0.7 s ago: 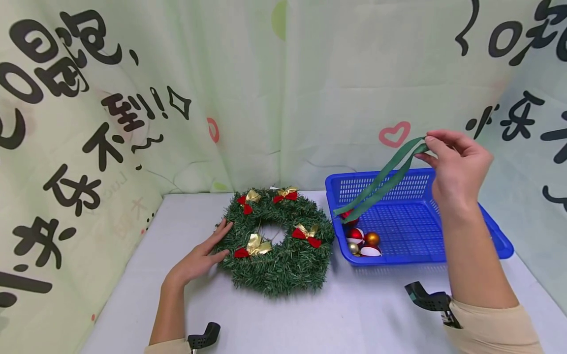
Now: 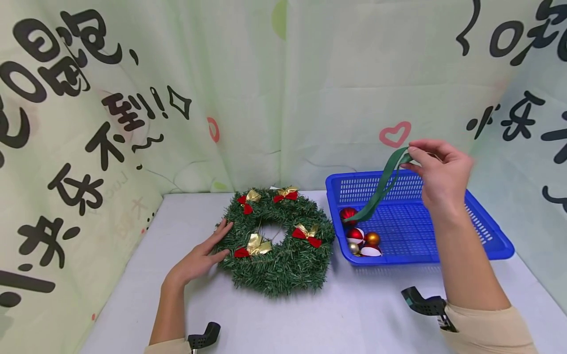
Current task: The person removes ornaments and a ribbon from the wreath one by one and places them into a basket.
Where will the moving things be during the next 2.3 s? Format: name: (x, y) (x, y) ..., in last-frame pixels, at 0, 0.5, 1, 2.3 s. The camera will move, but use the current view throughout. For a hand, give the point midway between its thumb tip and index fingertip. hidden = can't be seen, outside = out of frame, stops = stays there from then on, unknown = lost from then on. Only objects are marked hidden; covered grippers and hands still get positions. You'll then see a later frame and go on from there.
green ribbon: (383, 187) (375, 199) (370, 207) hidden
right hand: (416, 142) (394, 161) (378, 180) unknown

